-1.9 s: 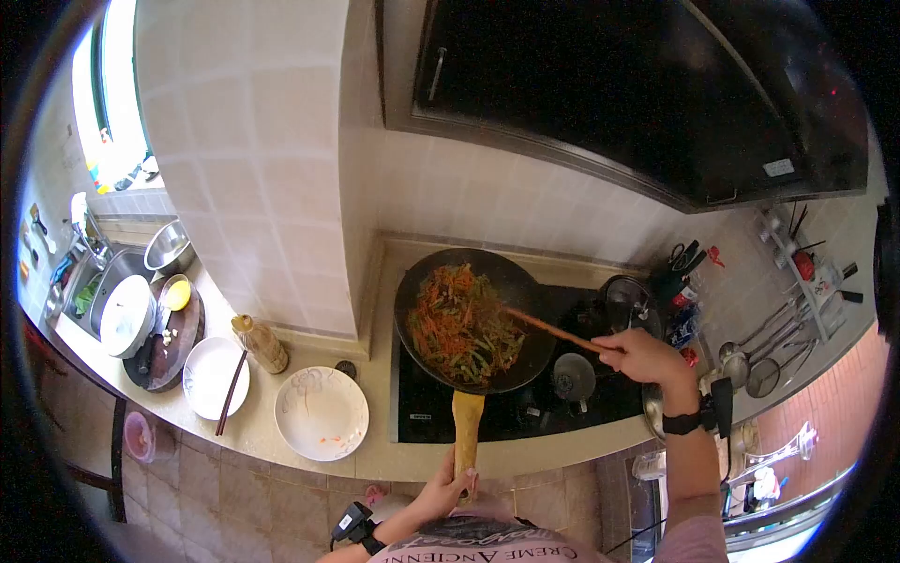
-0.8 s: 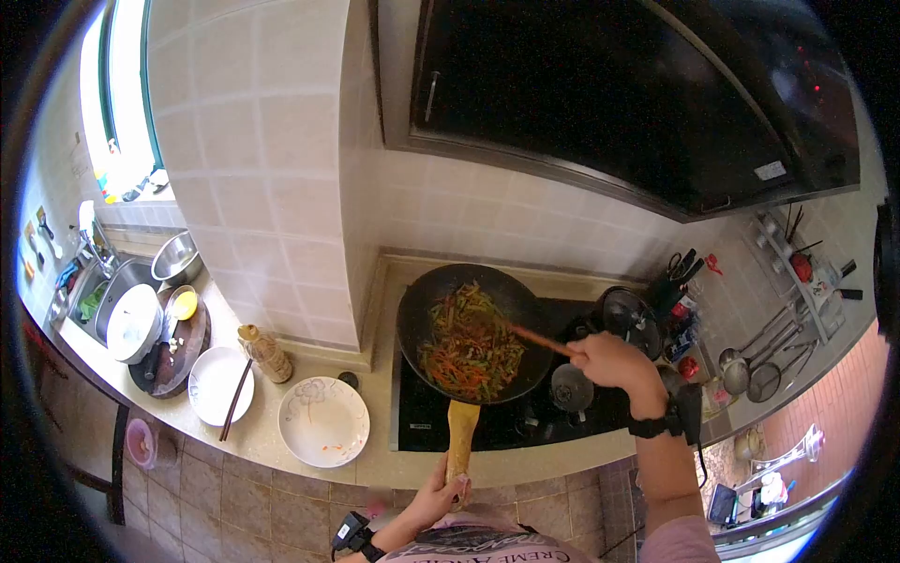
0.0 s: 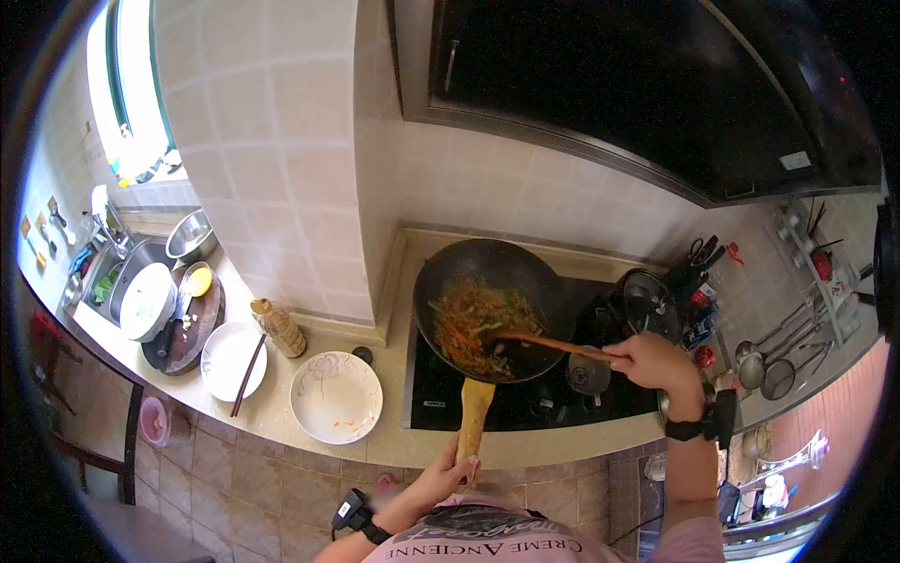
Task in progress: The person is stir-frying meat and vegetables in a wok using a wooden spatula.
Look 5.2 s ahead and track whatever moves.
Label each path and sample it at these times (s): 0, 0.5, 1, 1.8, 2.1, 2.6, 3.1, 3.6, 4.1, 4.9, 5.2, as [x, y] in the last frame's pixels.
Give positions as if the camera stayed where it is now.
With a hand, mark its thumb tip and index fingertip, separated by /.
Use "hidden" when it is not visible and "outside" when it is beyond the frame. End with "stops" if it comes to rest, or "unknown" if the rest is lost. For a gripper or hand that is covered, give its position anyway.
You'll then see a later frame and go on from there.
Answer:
wooden spatula: [551, 343] [577, 330] [561, 336] [585, 339] [551, 347] [564, 336] [602, 322] [576, 327] [515, 322] [536, 292] [559, 333]
black wok with wooden handle: [489, 311] [498, 312] [500, 313] [495, 313] [492, 312] [494, 313] [496, 314] [496, 313] [498, 312] [508, 311] [507, 312]
right hand: [613, 366]/[605, 352] [622, 358]/[611, 342] [614, 357]/[602, 347] [657, 357]/[642, 342] [608, 364]/[599, 353] [626, 357]/[612, 340] [672, 334]/[654, 317] [643, 332]/[633, 325] [572, 342]/[564, 332] [570, 317]/[563, 305] [617, 354]/[601, 337]

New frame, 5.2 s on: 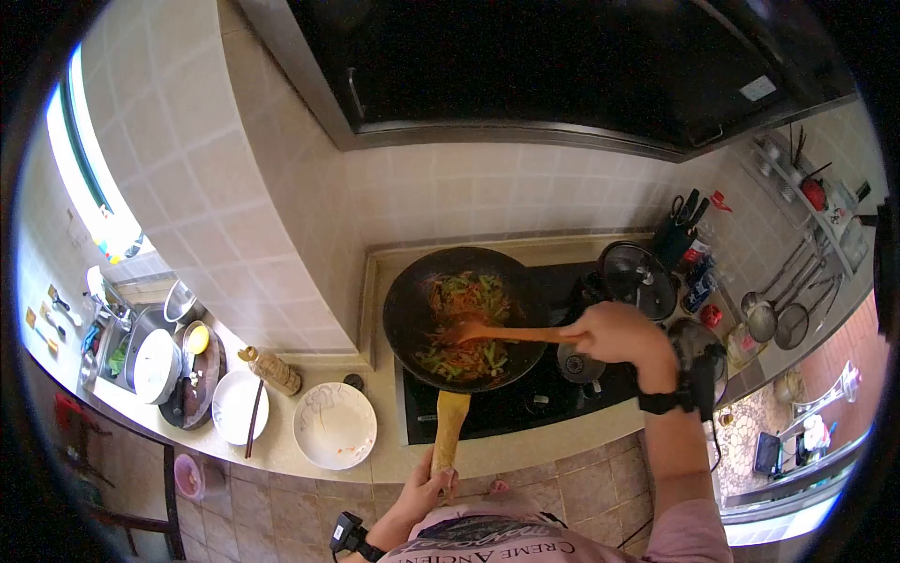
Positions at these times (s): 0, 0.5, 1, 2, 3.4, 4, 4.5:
wooden spatula: [515, 334] [511, 337] [545, 318] [497, 332] [511, 357] [502, 335] [535, 327]
right hand: [581, 346]/[562, 330] [567, 352]/[553, 338] [618, 325]/[604, 310] [544, 356]/[534, 341] [576, 363]/[567, 350] [563, 362]/[552, 348] [588, 355]/[580, 343]

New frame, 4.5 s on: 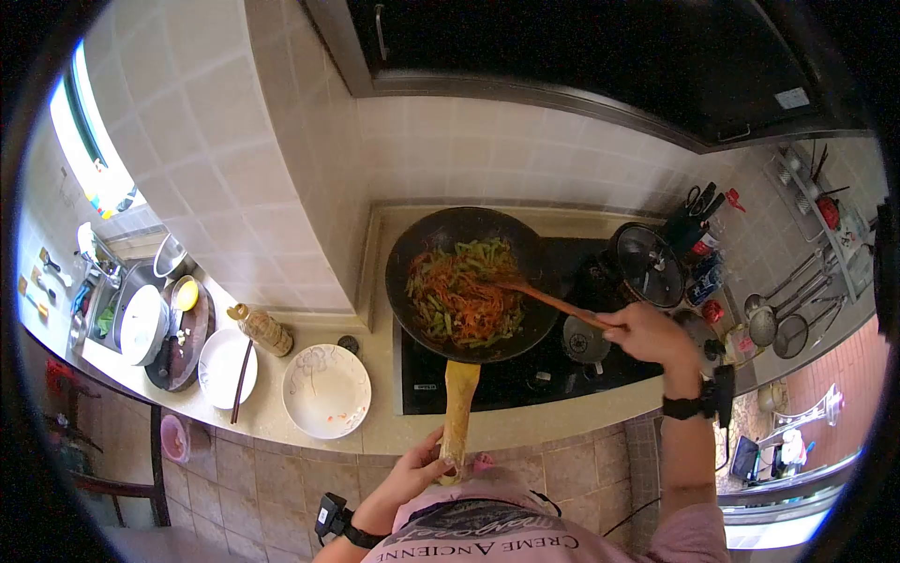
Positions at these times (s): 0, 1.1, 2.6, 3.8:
wooden spatula: [551, 301] [529, 317] stops
pair of dark brown chopsticks: [242, 381] [242, 381] [557, 298] [528, 279]
left hand: [450, 460]/[446, 427] [225, 411]/[227, 415] [411, 453]/[424, 444] [366, 456]/[374, 448]
right hand: [608, 337]/[600, 323] [584, 338]/[584, 317] [546, 291]/[545, 294] [486, 275]/[492, 280]

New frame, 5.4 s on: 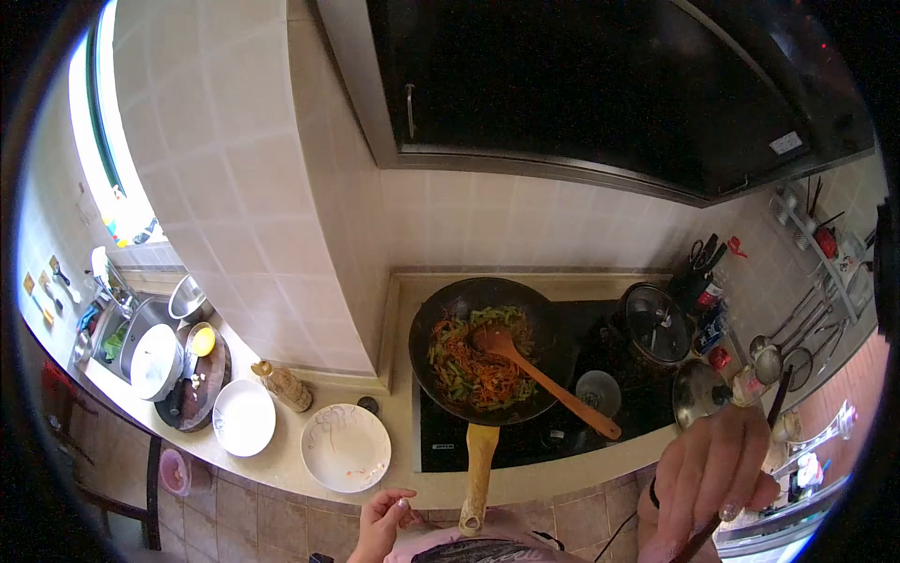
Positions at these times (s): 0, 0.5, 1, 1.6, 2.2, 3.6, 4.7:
pair of dark brown chopsticks: [771, 417] [635, 387] [526, 358] [528, 345] [526, 350] [539, 340] [547, 332]
right hand: [768, 486]/[725, 508] [626, 381]/[610, 388] [519, 356]/[523, 358] [516, 340]/[523, 347] [514, 341]/[524, 349] [524, 331]/[531, 342] [542, 315]/[539, 330]

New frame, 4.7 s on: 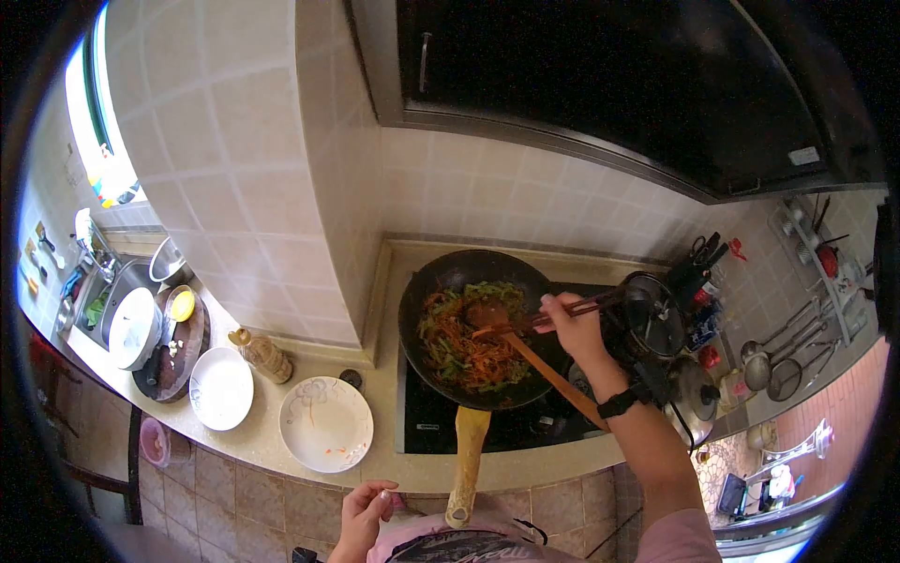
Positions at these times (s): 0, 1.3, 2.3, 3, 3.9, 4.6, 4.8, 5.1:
wooden spatula: [539, 363] [539, 363] [539, 363] [539, 363] [539, 363] [539, 363] [542, 360] [597, 358]
pair of dark brown chopsticks: [551, 315] [569, 334] [679, 461] [344, 446] [307, 426] [315, 434] stops
left hand: [388, 493]/[394, 487] [402, 490]/[409, 482] [400, 487]/[409, 478] [338, 514]/[343, 507] [283, 530]/[288, 525] [355, 509]/[366, 506] [414, 502]/[429, 495] [465, 480]/[477, 474]
right hand: [548, 296]/[543, 312] [610, 298]/[589, 315] [707, 465]/[653, 514] [323, 400]/[340, 429] [304, 439]/[315, 430] [543, 394]/[559, 376] [583, 410]/[584, 381] [661, 389]/[649, 362]

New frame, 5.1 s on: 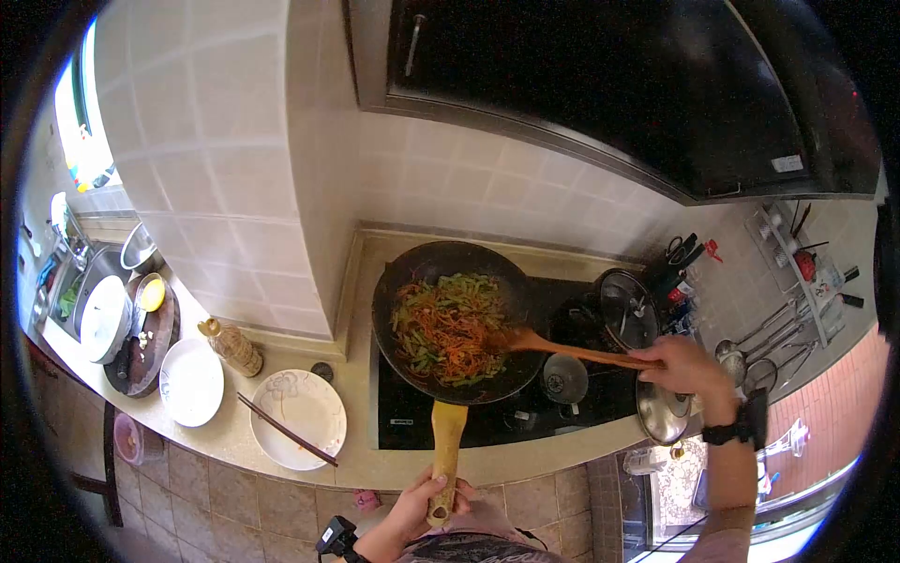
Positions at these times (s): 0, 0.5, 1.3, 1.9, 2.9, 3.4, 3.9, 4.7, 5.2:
wooden spatula: [577, 352] [501, 327] [508, 338] [569, 329] [533, 366] [528, 331] [482, 290] [497, 329] [494, 319]
right hand: [642, 384]/[630, 357] [557, 366]/[551, 349] [568, 374]/[562, 357] [625, 345]/[615, 344] [612, 401]/[597, 381] [595, 353]/[587, 346] [537, 308]/[522, 296] [550, 377]/[535, 357] [549, 357]/[536, 341]

